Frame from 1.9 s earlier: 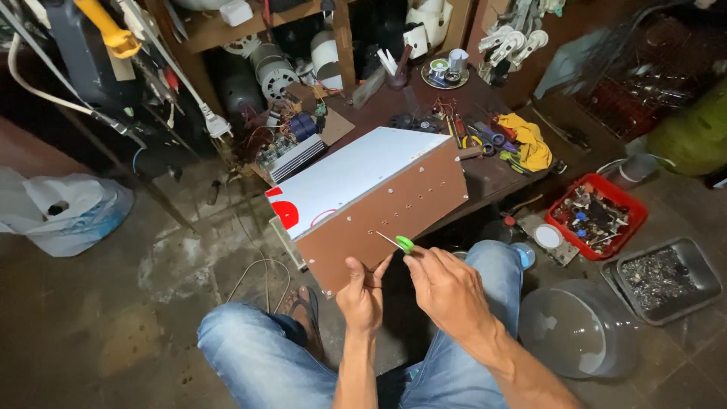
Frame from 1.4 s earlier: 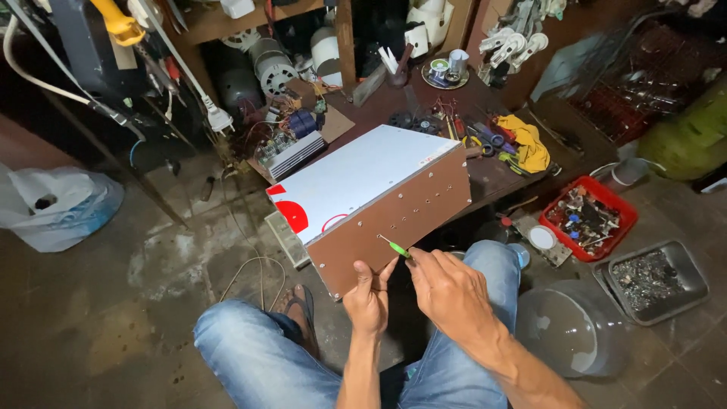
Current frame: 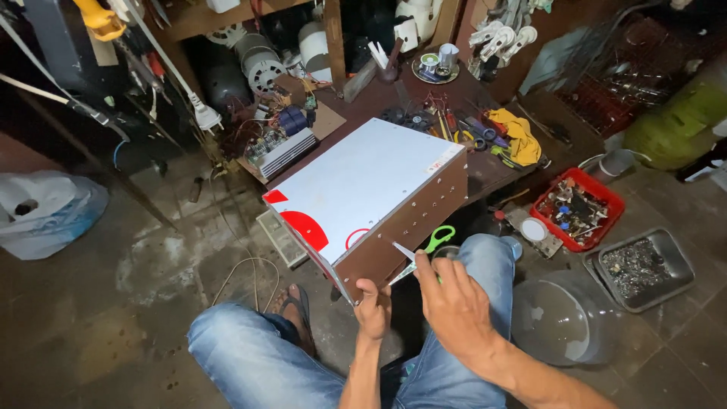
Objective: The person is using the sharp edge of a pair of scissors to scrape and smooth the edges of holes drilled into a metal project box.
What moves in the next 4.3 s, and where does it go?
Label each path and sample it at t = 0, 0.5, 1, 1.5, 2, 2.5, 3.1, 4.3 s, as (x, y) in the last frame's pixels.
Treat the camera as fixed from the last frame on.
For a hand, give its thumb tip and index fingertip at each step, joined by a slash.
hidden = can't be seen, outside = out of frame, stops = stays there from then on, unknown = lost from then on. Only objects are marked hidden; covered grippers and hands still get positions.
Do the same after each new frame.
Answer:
green-handled scissors: (420, 258) (417, 264) (423, 263) (413, 261) (404, 248) (431, 274) (442, 295) (403, 248)
left hand: (360, 280)/(358, 253) (360, 282)/(356, 245) (355, 279)/(375, 257) (345, 272)/(347, 238) (346, 272)/(348, 238) (346, 269)/(344, 237) (346, 271)/(344, 240) (359, 271)/(361, 241)
right hand: (418, 270)/(419, 253) (421, 258)/(419, 274) (424, 273)/(442, 282) (412, 270)/(408, 251) (409, 261)/(406, 234) (424, 278)/(416, 262) (437, 306)/(436, 281) (420, 254)/(414, 238)

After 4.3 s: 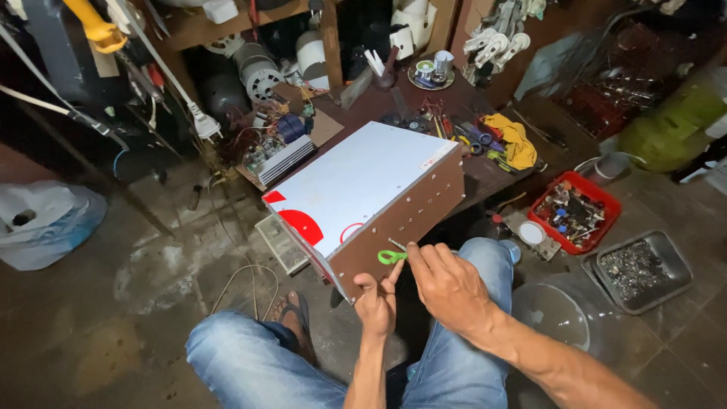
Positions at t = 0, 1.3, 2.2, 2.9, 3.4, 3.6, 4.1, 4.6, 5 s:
green-handled scissors: (401, 253) (418, 261) (416, 251) (413, 256) (412, 263) (407, 258) (442, 260) (412, 230) (396, 234)
left hand: (358, 277)/(359, 248) (376, 277)/(374, 252) (370, 280)/(386, 264) (372, 280)/(384, 265) (376, 281)/(392, 282) (374, 278)/(377, 267) (347, 270)/(357, 248) (333, 263)/(342, 227) (336, 259)/(343, 227)
right hand: (418, 260)/(411, 244) (420, 246)/(435, 268) (411, 245)/(433, 275) (418, 258)/(423, 259) (418, 276)/(428, 235) (414, 258)/(421, 250) (430, 252)/(441, 276) (426, 240)/(416, 233) (413, 241)/(406, 236)

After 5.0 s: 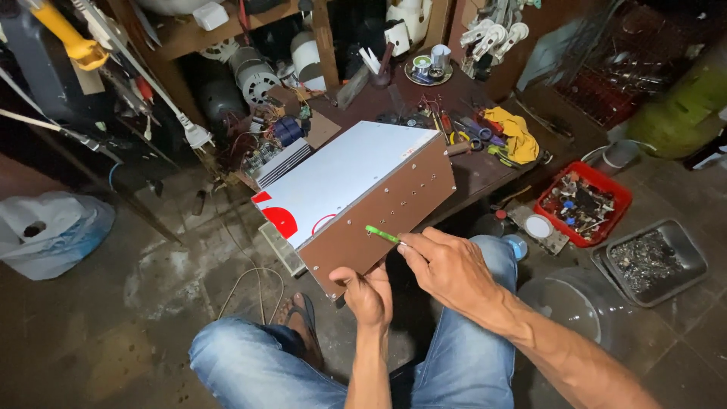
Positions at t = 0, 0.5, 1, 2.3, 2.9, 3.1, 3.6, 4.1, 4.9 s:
green-handled scissors: (389, 237) (380, 245) (417, 247) (414, 245) (413, 242) (413, 242) (412, 245) (406, 246) (404, 257)
left hand: (330, 265)/(336, 232) (337, 266)/(346, 235) (328, 265)/(341, 230) (345, 273)/(357, 235) (337, 272)/(352, 235) (340, 273)/(357, 236) (339, 273)/(354, 241) (335, 272)/(350, 238) (340, 278)/(347, 242)
right hand: (406, 245)/(399, 240) (396, 251)/(394, 246) (418, 250)/(410, 256) (409, 241)/(404, 249) (401, 260)/(410, 240) (410, 254)/(410, 241) (405, 249)/(413, 244) (407, 264)/(405, 249) (419, 260)/(414, 236)

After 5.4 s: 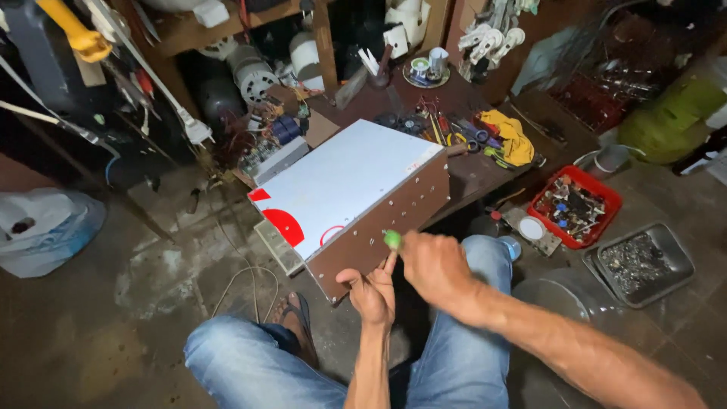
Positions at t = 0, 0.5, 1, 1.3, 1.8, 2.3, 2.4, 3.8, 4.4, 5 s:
green-handled scissors: (398, 242) (403, 242) (397, 245) (401, 255) (389, 246) (401, 241) (401, 245) (419, 239) (417, 239) (414, 248)
left hand: (336, 266)/(353, 236) (335, 279)/(347, 241) (345, 274)/(357, 245) (329, 271)/(374, 263) (342, 273)/(365, 254) (332, 275)/(345, 240) (331, 278)/(346, 240) (369, 255)/(358, 240) (376, 253)/(365, 238) (377, 250)/(369, 239)
right hand: (406, 248)/(414, 261) (401, 268)/(420, 231) (396, 245)/(410, 243) (400, 240)/(407, 251) (392, 251)/(406, 254) (392, 250)/(409, 251) (390, 278)/(406, 228) (421, 245)/(421, 249) (417, 256)/(419, 257) (422, 253)/(422, 232)

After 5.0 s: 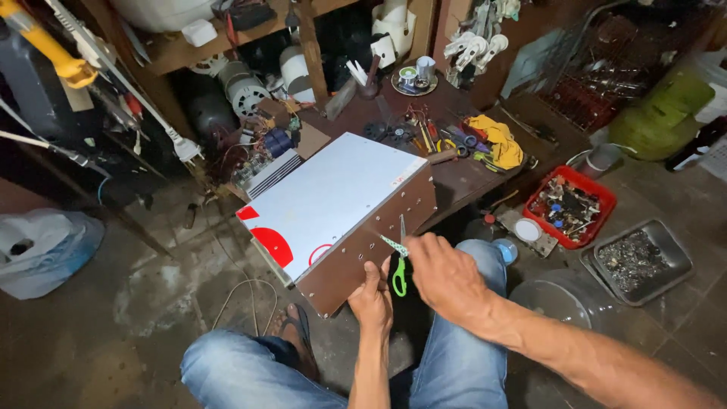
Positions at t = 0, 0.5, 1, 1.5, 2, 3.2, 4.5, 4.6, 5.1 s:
green-handled scissors: (402, 256) (400, 241) (401, 242) (399, 255) (395, 259) (399, 253) (401, 236) (406, 243) (400, 243)
left hand: (367, 259)/(359, 248) (369, 261)/(362, 250) (369, 262)/(355, 247) (370, 261)/(366, 252) (369, 264)/(370, 258) (361, 256)/(369, 260) (359, 256)/(362, 240) stops
right hand: (410, 260)/(410, 239) (394, 248)/(409, 261) (410, 274)/(406, 230) (395, 236)/(406, 251) (406, 257)/(405, 244) (401, 238)/(404, 259) (410, 244)/(409, 241) (404, 234)/(407, 239) (415, 251)/(410, 238)

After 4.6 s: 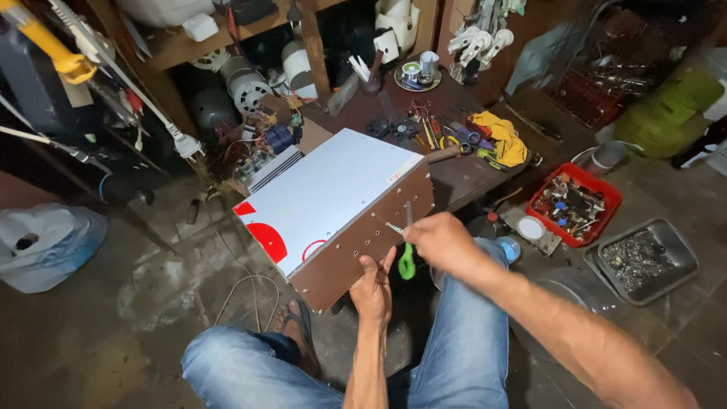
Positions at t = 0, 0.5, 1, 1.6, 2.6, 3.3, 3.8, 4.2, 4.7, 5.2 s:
green-handled scissors: (407, 241) (401, 241) (409, 234) (405, 233) (390, 231) (402, 230) (413, 248) (422, 226) (413, 231) (414, 236)
right hand: (405, 231)/(408, 237) (415, 249)/(411, 236) (401, 226)/(405, 240) (409, 251)/(405, 233) (396, 237)/(407, 249) (406, 253)/(399, 230) (418, 237)/(422, 247) (425, 233)/(419, 226) (417, 238)/(411, 235) (421, 227)/(419, 236)

